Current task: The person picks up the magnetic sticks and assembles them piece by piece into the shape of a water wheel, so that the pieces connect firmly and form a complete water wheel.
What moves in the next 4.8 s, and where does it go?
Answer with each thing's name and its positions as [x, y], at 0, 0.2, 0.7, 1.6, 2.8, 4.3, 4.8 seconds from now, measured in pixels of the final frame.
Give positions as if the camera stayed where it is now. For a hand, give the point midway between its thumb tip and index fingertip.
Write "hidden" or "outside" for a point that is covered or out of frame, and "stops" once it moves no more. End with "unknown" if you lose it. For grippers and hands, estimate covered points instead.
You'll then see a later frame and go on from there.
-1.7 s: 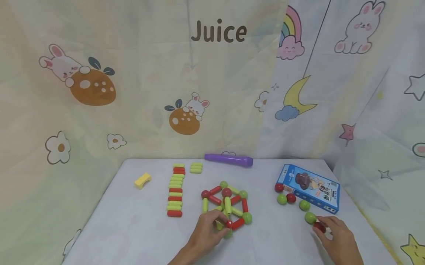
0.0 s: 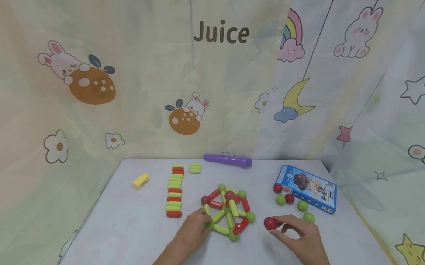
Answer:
red magnetic ball: [270, 223] [249, 223] [242, 223] stops
red magnetic stick: [174, 214] [174, 214] [174, 214] [176, 218] [220, 203] stops
green magnetic stick: [173, 208] [173, 208] [173, 208] [173, 208] [173, 208] [213, 223] [213, 223]
left hand: [214, 230] [215, 231] [217, 233] [174, 223] [216, 206] [216, 225] [216, 218]
right hand: [274, 226] [252, 225] [244, 225] [236, 232] stops

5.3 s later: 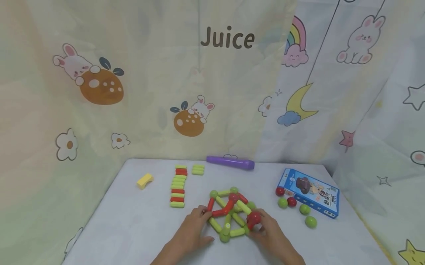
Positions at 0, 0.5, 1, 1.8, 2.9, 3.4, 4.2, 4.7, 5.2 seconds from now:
red magnetic ball: [255, 217] [260, 208] stops
red magnetic stick: [251, 225] [255, 216] [255, 216] hidden hidden hidden hidden [255, 215] [256, 216]
red magnetic stick: [229, 206] [234, 209] [234, 209] [234, 209] [237, 209] [236, 207] [238, 211] stops
green magnetic stick: [226, 230] [238, 231] [239, 231] [238, 233] hidden hidden hidden [239, 233] [239, 233]
green magnetic ball: [311, 222] [311, 222] [312, 222] [241, 225] stops
left hand: [215, 229] [221, 239] stops
right hand: [248, 229] [298, 214] [314, 226] [241, 228] [236, 212] [234, 215] [235, 219] [239, 240] [239, 239]

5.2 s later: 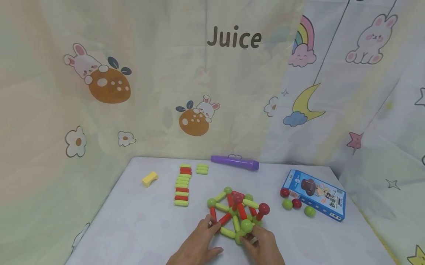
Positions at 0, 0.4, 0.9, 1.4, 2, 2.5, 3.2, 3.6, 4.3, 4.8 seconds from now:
red magnetic ball: [264, 209] [264, 209] [264, 209] [264, 209] [264, 209] [266, 206] [269, 199] [268, 198] [259, 186] [250, 183]
red magnetic stick: [260, 216] [259, 216] [260, 216] [259, 216] [260, 216] [261, 214] [265, 206] [264, 205] [256, 193] [248, 191]
red magnetic stick: [242, 211] [241, 211] [242, 212] [242, 211] [243, 211] [245, 211] [251, 208] [251, 207] [249, 200] [249, 201]
green magnetic stick: [242, 233] [242, 234] [243, 234] [242, 234] [243, 233] [246, 233] [256, 229] [257, 227] [257, 217] [259, 213]
green magnetic ball: [247, 226] [247, 226] [247, 226] [247, 226] [247, 226] [251, 224] [261, 220] [261, 219] [261, 209] [262, 204]
green magnetic stick: [181, 203] [182, 203] [186, 210] [224, 204] [227, 203] [229, 204] [235, 206] [235, 205] [235, 204] [238, 211]
red magnetic stick: [181, 198] [181, 198] [181, 198] [181, 198] [181, 198] [182, 199] [189, 208] [230, 225] [235, 225] [245, 232]
left hand: [224, 240] [183, 208] [183, 212] [221, 208] [224, 207] [183, 202] [193, 212] [233, 229] [221, 226] [227, 242]
right hand: [243, 239] [240, 241] [239, 241] [239, 241] [239, 240] [243, 240] [254, 236] [255, 236] [257, 222] [310, 209]

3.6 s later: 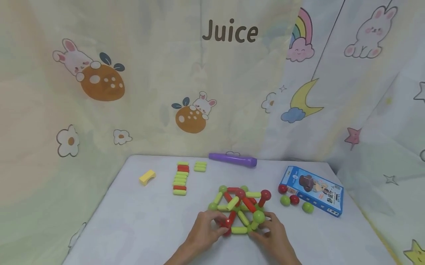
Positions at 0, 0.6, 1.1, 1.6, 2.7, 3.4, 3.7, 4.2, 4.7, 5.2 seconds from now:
red magnetic ball: [266, 195] [257, 183] [248, 180] stops
red magnetic stick: [262, 202] [254, 191] [246, 188] [245, 189] hidden hidden hidden hidden hidden hidden
green magnetic stick: [254, 225] [255, 214] [257, 210] [256, 210] hidden hidden hidden hidden hidden [256, 210]
green magnetic ball: [259, 216] [259, 206] [259, 201] stops
red magnetic stick: [227, 223] [232, 223] [242, 230] [242, 230] hidden hidden hidden hidden hidden [242, 229]
green magnetic ball: [308, 208] [308, 208] [307, 208] [309, 210] [244, 221] stops
left hand: [231, 227] [219, 224] [224, 240] stops
right hand: [253, 233] [254, 220] [308, 206] [307, 212] [237, 217] [238, 213] [239, 211] [238, 216] [238, 219] [239, 224]

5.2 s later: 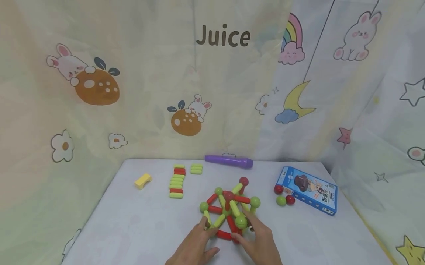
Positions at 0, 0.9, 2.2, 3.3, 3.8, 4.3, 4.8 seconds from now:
red magnetic ball: [244, 181] [244, 182] [244, 182] [244, 182] [244, 182] [243, 180] [224, 174]
red magnetic stick: [242, 199] [242, 200] [242, 200] [242, 200] [242, 199] [242, 198] [234, 189]
green magnetic stick: [252, 211] [252, 211] [253, 211] [253, 212] [253, 211] [253, 209] [244, 192]
green magnetic ball: [255, 202] [256, 202] [256, 202] [256, 203] [255, 202] [255, 200] [245, 184]
red magnetic stick: [238, 230] [239, 231] [239, 230] [238, 231] [237, 230] [239, 229] [247, 215]
green magnetic ball: [241, 222] [241, 222] [241, 222] [241, 222] [240, 222] [241, 221] [249, 208]
green magnetic stick: [176, 196] [176, 196] [222, 206] [221, 206] [221, 206] [221, 205] [225, 207]
red magnetic stick: [176, 191] [176, 191] [176, 191] [183, 202] [213, 226] [215, 226] [230, 229]
left hand: [221, 244] [171, 201] [220, 210] [183, 208] [216, 230] [214, 223] [214, 238]
right hand: [236, 226] [236, 237] [237, 237] [235, 237] [236, 236] [237, 235] [260, 214]

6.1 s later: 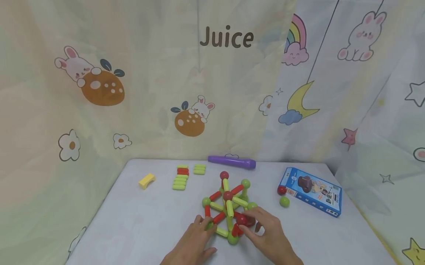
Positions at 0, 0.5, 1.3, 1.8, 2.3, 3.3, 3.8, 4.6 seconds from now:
red magnetic ball: [224, 175] [224, 176] [224, 175] [224, 176] [225, 175] [243, 180] [251, 188] [251, 189]
red magnetic stick: [237, 190] [236, 190] [237, 190] [237, 190] [237, 190] [244, 198] [243, 204] [240, 204]
green magnetic stick: [244, 192] [244, 192] [245, 192] [245, 192] [245, 191] [254, 208] [251, 220] [248, 221]
green magnetic ball: [246, 184] [246, 184] [246, 184] [246, 184] [246, 183] [256, 199] [255, 212] [252, 213]
green magnetic stick: [240, 202] [240, 201] [240, 201] [240, 202] [241, 202] [237, 209] [230, 210] [227, 209]
red magnetic stick: hidden hidden hidden [251, 216] [251, 217] [243, 230] [229, 233] [224, 232]
green magnetic ball: [252, 207] [253, 208] [253, 208] [253, 208] [253, 208] [245, 222] [230, 224] [225, 222]
green magnetic stick: [230, 208] [230, 209] [233, 209] [232, 208] [232, 208] [226, 208] [220, 204] [218, 202]
red magnetic stick: [236, 230] [235, 231] [235, 232] [235, 231] [236, 231] [218, 228] [207, 218] [204, 215]
red magnetic ball: [241, 219] [237, 221] [237, 221] [238, 222] [238, 222] [220, 220] [209, 211] [206, 207]
green magnetic stick: [179, 187] [179, 187] [179, 187] [179, 187] [179, 187] [179, 187] [179, 187] [183, 198]
left hand: [219, 244] [230, 220] [237, 216] [228, 202] [230, 198] [207, 212] [199, 198] [182, 202]
right hand: [243, 222] [236, 223] [236, 222] [255, 214] [252, 222] [243, 239] [231, 245] [228, 243]

